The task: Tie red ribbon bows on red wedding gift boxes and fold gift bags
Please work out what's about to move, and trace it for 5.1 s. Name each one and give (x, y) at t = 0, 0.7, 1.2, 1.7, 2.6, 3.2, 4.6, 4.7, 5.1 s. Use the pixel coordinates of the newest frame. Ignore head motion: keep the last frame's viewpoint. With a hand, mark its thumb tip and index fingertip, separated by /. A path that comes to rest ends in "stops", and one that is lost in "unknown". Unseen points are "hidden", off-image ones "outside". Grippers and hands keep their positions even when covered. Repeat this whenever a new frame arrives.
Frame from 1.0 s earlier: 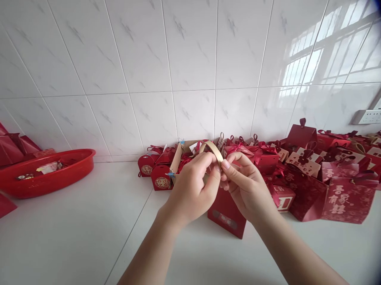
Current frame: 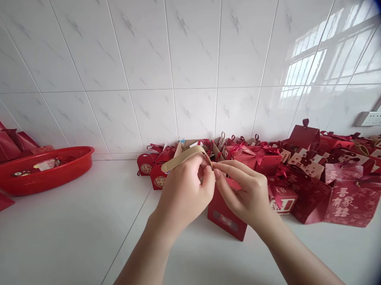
gold handle strap: (190, 153) (229, 156) (228, 159) (229, 146) (271, 128) (264, 129) hidden hidden (295, 110)
red gift box with window: (227, 214) (227, 214) (227, 214) (227, 214) (237, 203) (239, 193) hidden hidden (290, 186)
left hand: (209, 168)/(210, 176) (210, 169)/(215, 179) (218, 168)/(220, 178) (222, 162)/(225, 175) (232, 191)/(234, 177) (223, 166)/(229, 168) (206, 144)/(206, 143) (210, 146)/(210, 143) (210, 150)/(207, 148)
right hand: (218, 174)/(207, 168) (222, 166)/(221, 176) (226, 164)/(221, 170) (226, 164)/(216, 163) (259, 153)/(265, 151) (252, 143)/(256, 146) unknown

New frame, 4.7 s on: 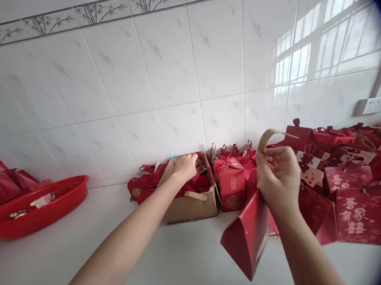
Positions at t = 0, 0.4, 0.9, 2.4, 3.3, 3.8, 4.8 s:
gold handle strap: hidden (264, 128) (261, 131) (206, 175) (214, 202) (206, 209) (189, 259)
red gift box with window: hidden (267, 227) (270, 240) (195, 274) outside outside outside
white wedding couple card: hidden hidden (183, 142) (194, 240) (195, 264) (194, 263) (196, 274)
left hand: (197, 165)/(197, 161) (202, 166)/(199, 164) (176, 141)/(174, 141) (182, 227)/(184, 231) (193, 246)/(191, 239) (191, 241)/(190, 241) (189, 249)/(189, 250)

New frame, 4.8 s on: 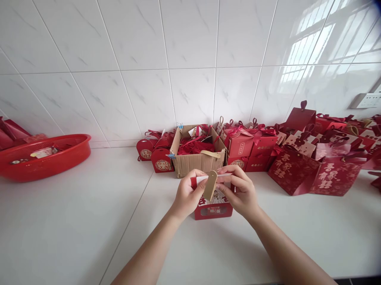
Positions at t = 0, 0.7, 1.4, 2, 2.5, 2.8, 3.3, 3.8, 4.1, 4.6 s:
gold handle strap: (210, 185) (208, 200) (218, 168) (205, 153) (202, 175) (201, 176) (211, 187) (211, 185) (213, 184) (211, 181)
red gift box with window: (214, 206) (213, 207) (216, 199) (218, 172) (234, 145) (234, 143) (226, 143) (228, 135) (218, 137) (217, 138)
white wedding couple card: (217, 193) (216, 187) (214, 195) (219, 172) (235, 175) (235, 174) (239, 172) (236, 166) (236, 160) (234, 159)
left hand: (211, 180)/(208, 182) (210, 182)/(208, 185) (205, 183)/(209, 184) (206, 145)/(214, 135) (221, 152)/(234, 145) (219, 153)/(235, 145) (221, 167)/(246, 161) (219, 163)/(235, 159) (213, 158)/(232, 162) (213, 156)/(232, 159)
right hand: (218, 183)/(214, 182) (219, 188)/(215, 188) (219, 189)/(229, 192) (219, 167)/(235, 166) (232, 174)/(244, 175) (235, 170)/(247, 171) (235, 167)/(245, 167) (232, 162)/(241, 161) (227, 158)/(226, 133) (224, 159)/(224, 146)

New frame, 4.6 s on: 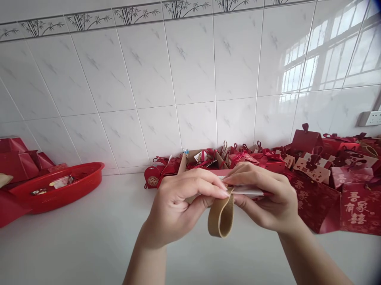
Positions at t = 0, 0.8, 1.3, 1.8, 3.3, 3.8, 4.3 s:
gold handle strap: (219, 219) (213, 204) (207, 173) (201, 174) (297, 178) stops
red gift box with window: (220, 174) (224, 185) (222, 205) (216, 220) (288, 203) stops
white wedding couple card: (241, 192) (238, 192) (220, 195) (211, 203) (291, 197) stops
red gift box: (9, 209) (9, 209) (9, 209) (9, 209) (9, 209) (151, 184) (150, 180)
left hand: (217, 195)/(234, 203) (220, 194)/(223, 186) (217, 177)/(207, 172) (203, 171)/(202, 170) (210, 172)/(209, 167) (162, 176)/(156, 174) (151, 177)/(142, 178)
right hand: (228, 197)/(227, 187) (230, 198)/(237, 196) (217, 186)/(227, 185) (204, 191)/(207, 180) (292, 153)/(301, 144) (277, 149)/(279, 141) unknown

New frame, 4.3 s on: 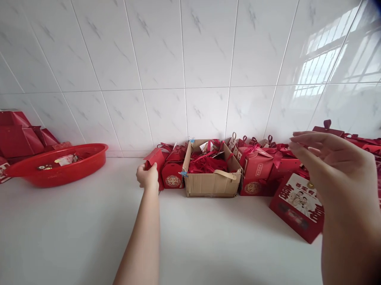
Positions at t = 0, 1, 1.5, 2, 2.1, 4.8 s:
red gift box: (154, 165) (215, 222) (205, 220) (204, 220) (205, 221) hidden
white wedding couple card: (207, 146) (207, 146) (207, 146) (205, 146) (210, 139) (247, 213)
dark red ribbon with flower end: hidden hidden hidden hidden (202, 145) (224, 228)
red satin ribbon: hidden hidden hidden hidden (210, 145) (223, 176)
left hand: (155, 162)/(146, 163) (217, 192)/(208, 192) (203, 200)/(207, 196) stops

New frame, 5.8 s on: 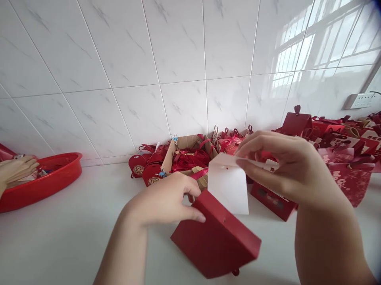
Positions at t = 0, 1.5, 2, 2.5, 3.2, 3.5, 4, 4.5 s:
red gift box: (215, 236) (216, 223) stops
white wedding couple card: (228, 184) (251, 202) (246, 202) (241, 203) (219, 208) (215, 209) stops
left hand: (208, 215)/(190, 213) (206, 213)/(204, 192) (206, 210)/(210, 194) (208, 205)/(206, 201) (190, 196)/(199, 192) (192, 197)/(199, 193) (198, 196)/(195, 196) (198, 196)/(196, 196)
right hand: (244, 162)/(241, 164) (248, 187)/(250, 186) unknown

